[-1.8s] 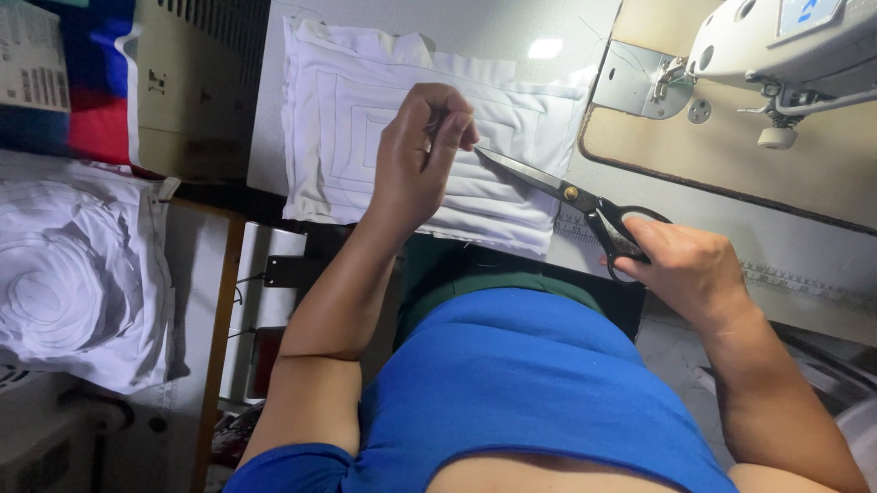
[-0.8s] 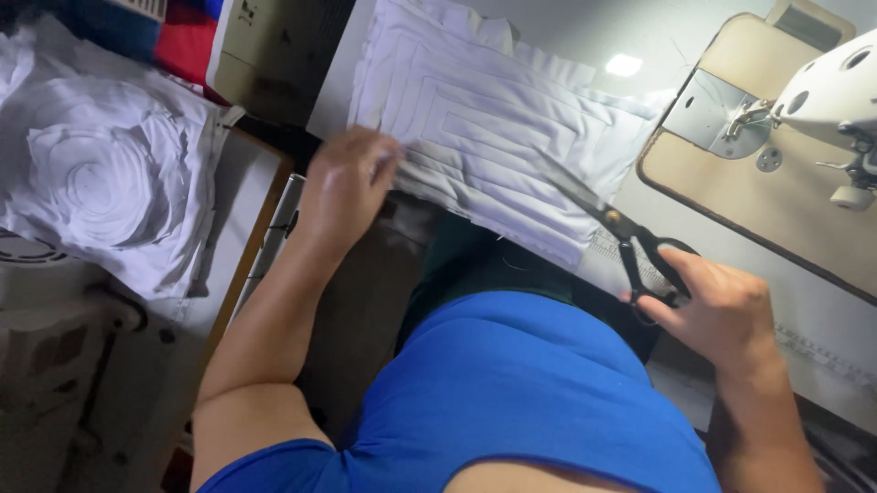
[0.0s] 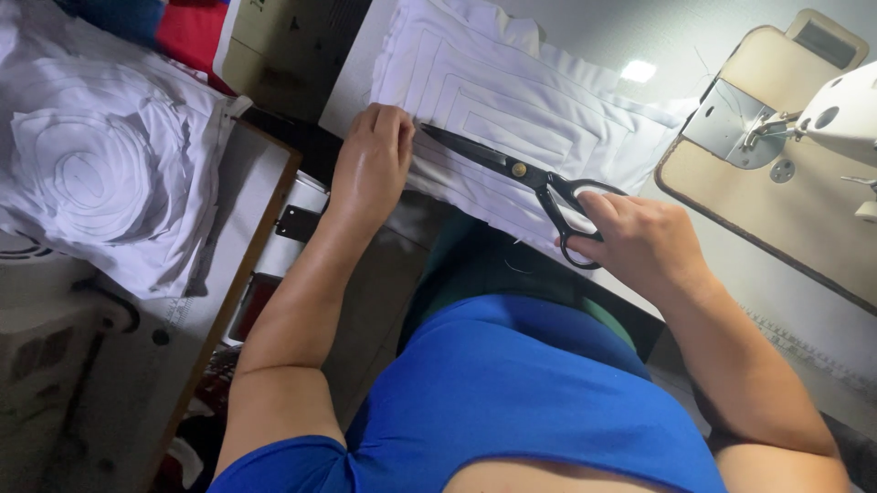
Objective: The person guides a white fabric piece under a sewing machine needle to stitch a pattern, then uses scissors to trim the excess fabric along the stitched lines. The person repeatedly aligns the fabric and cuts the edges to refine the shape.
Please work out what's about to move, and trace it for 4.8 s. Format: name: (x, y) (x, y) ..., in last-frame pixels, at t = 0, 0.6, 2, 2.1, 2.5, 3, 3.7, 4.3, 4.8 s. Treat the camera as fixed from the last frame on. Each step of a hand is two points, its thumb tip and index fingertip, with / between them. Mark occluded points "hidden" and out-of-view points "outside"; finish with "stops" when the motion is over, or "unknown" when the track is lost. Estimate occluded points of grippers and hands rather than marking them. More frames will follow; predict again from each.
black tailor's scissors: (521, 171) (609, 176) (753, 224) (752, 226) (708, 242) (710, 226) (717, 208) (727, 220) (649, 206)
white fabric piece with rectangular stitching: (507, 123) (505, 137) (531, 124) (525, 122) (507, 118) (496, 123) (502, 125) (521, 131) (507, 137)
left hand: (409, 130)/(404, 136) (357, 246)/(338, 250) (556, 57)/(577, 53) unknown
right hand: (571, 242)/(588, 206) (627, 255)/(661, 223) (733, 307)/(761, 289) (724, 309)/(762, 292) (700, 319)/(741, 300) (704, 309)/(750, 283) (722, 294)/(758, 268) (717, 301)/(763, 282) (671, 285)/(703, 252)

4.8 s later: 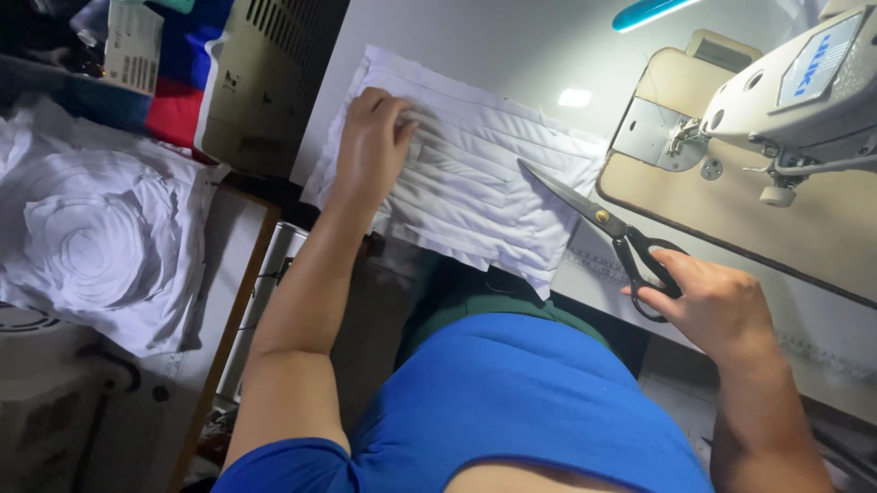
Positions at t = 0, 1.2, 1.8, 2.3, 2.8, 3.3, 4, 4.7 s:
black tailor's scissors: (604, 218) (502, 152) (519, 168) (515, 163) (511, 154) (463, 95) (464, 94) (574, 178)
white fabric piece with rectangular stitching: (456, 171) (461, 165) (467, 181) (483, 161) (474, 157) (464, 160) (462, 157) (470, 156)
left hand: (411, 120)/(411, 111) (389, 96)/(394, 100) (358, 138)/(354, 138) (377, 55)/(381, 58) (360, 53)/(366, 52) (358, 52)/(359, 48) (360, 48)/(361, 51) (322, 41)/(323, 36)
right hand: (638, 290)/(661, 254) (547, 218)/(573, 195) (551, 237)/(567, 197) (543, 236)/(563, 204) (529, 226)/(555, 188) (492, 169)/(518, 132) (497, 165)/(527, 141) (584, 256)/(613, 224)

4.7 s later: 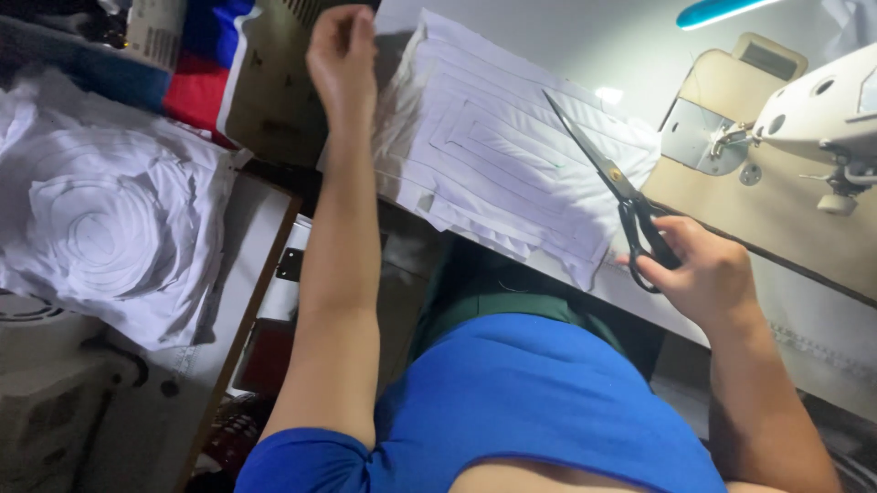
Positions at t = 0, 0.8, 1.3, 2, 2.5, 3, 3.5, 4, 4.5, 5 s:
black tailor's scissors: (617, 178) (550, 213) (529, 200) (467, 184) (462, 182) (512, 190) (715, 227) (671, 260) (636, 226) (638, 221)
left hand: (360, 18)/(362, 14) (382, 186)/(390, 177) (381, 186)/(380, 179) (337, 161)/(341, 164) (324, 166)/(327, 168) (331, 209)/(330, 203) (577, 203)/(588, 189) (600, 158)/(599, 162) (602, 155)/(603, 159) (593, 151)/(593, 154)
right hand: (624, 259)/(656, 227) (602, 279)/(616, 241) (578, 269)/(595, 230) (527, 243)/(541, 204) (526, 242)/(539, 207) (562, 260)/(578, 211) (701, 312)/(751, 278) (688, 338)/(724, 299) (664, 300)/(694, 262) (679, 288)/(701, 259)

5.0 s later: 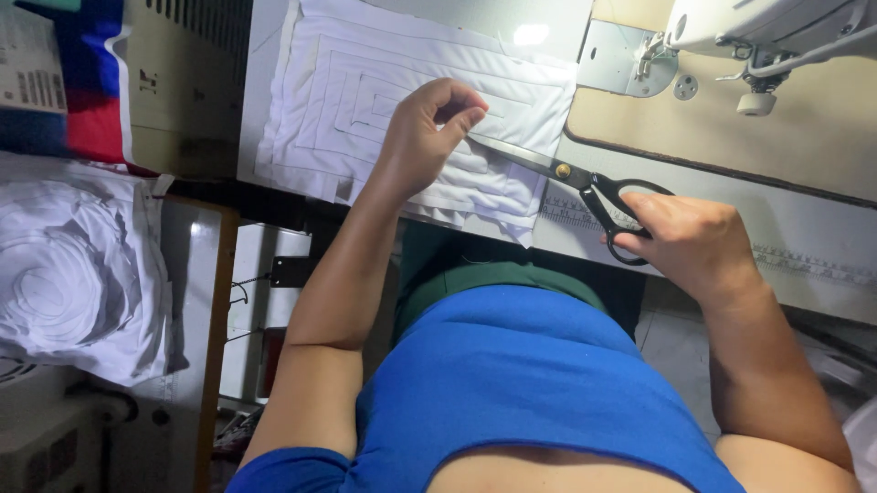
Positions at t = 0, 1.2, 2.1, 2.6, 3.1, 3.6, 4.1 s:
black tailor's scissors: (565, 171) (642, 163) (647, 142) (654, 161) (683, 157) (684, 171) (685, 197)
white fabric piece with rectangular stitching: (415, 115) (411, 118) (448, 150) (468, 149) outside (431, 87) (428, 78)
left hand: (478, 114)/(479, 117) (509, 74)/(515, 42) (487, 180)/(492, 114) (410, 51)/(387, 28) (371, 10)/outside (526, 182)/(533, 165) (578, 122)/(571, 127)
right hand: (619, 232)/(631, 199) (650, 241)/(690, 205) (658, 230)/(698, 189) (657, 250)/(707, 209) (671, 244)/(722, 215) (677, 255)/(728, 222) (683, 279)/(733, 244)

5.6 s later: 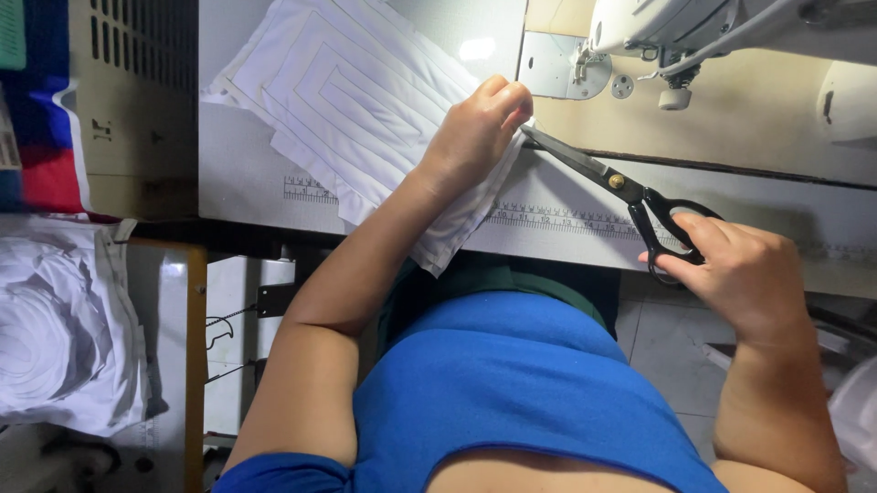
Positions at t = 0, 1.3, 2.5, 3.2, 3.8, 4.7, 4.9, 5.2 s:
black tailor's scissors: (617, 182) (588, 190) (569, 212) (552, 208) (557, 205) (551, 217) (551, 216) (575, 218)
white fabric piece with rectangular stitching: (373, 107) (396, 105) (387, 89) stops
left hand: (525, 116)/(522, 117) (454, 233)/(454, 175) (435, 178)/(436, 175) (439, 184)/(434, 183) (431, 188)/(428, 188) (427, 190)/(442, 176) (422, 186)/(434, 172) (433, 194)/(440, 177)
right hand: (655, 255)/(680, 222) (625, 259)/(649, 222) (623, 268)/(632, 232) (614, 263)/(618, 223) (615, 263)/(621, 225) (609, 272)/(612, 229) (612, 265)/(613, 229) (630, 274)/(638, 234)

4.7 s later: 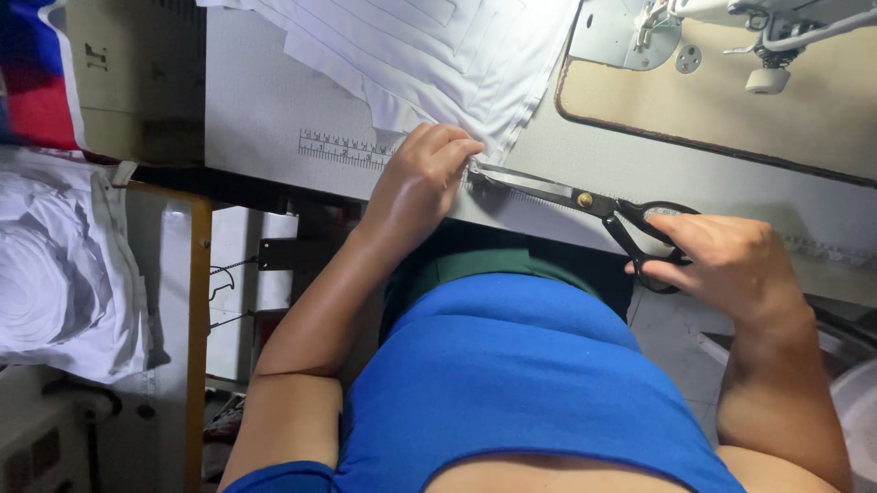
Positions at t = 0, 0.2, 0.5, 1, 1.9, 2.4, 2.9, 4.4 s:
black tailor's scissors: (586, 201) (587, 200) (613, 205) (729, 184) (777, 145) (553, 109) (468, 39) (428, 6)
white fabric piece with rectangular stitching: (428, 38) (426, 39) (422, 37) (437, 60) (456, 97) (463, 92) (453, 84) (440, 83)
left hand: (460, 162)/(480, 148) (455, 157)/(472, 142) (466, 166)/(476, 148) (538, 210)/(542, 195) outside outside outside outside
right hand: (642, 266)/(654, 222) (646, 259)/(655, 221) (665, 271)/(681, 230) (743, 270)/(748, 245) (752, 230)/(786, 214) (604, 189)/(614, 148) (517, 126)/(529, 82) (478, 94)/(495, 52)

